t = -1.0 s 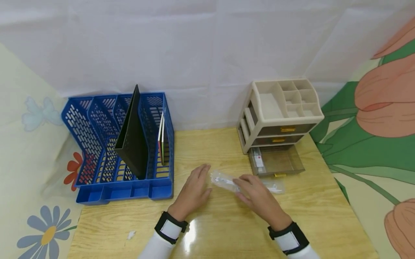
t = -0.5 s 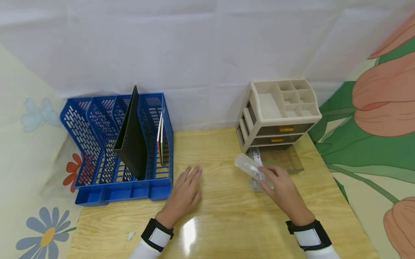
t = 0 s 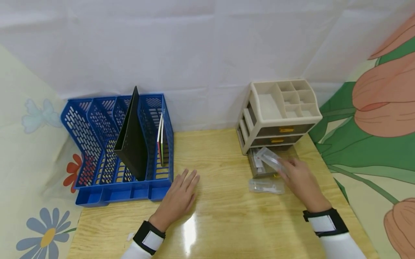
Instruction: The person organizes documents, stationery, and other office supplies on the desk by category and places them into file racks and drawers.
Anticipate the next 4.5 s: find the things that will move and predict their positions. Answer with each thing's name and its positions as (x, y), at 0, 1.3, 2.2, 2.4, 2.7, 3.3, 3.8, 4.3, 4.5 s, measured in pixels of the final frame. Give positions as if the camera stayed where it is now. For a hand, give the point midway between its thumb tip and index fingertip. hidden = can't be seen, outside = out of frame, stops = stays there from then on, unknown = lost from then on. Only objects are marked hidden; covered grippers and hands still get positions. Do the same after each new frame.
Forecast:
clear plastic pen case: (267, 186) (267, 186) (267, 186) (263, 186) (264, 186) (262, 193) (266, 178) (281, 159) (283, 158)
left hand: (205, 186) (204, 197) (214, 191) (220, 189) (227, 186) (234, 183) unknown
right hand: (287, 167) (282, 161) (278, 182) (274, 186) (274, 188) (271, 194) (278, 181) (292, 163) (292, 160)

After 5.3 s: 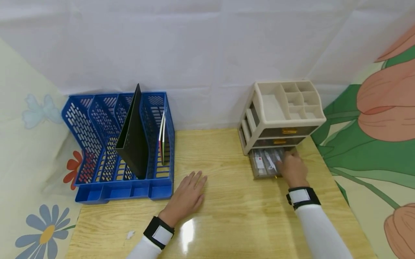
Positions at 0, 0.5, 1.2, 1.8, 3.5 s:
left hand: (213, 186) (207, 185) (203, 184) (204, 193) (206, 196)
right hand: (291, 159) (290, 160) (298, 170) (298, 179) unknown

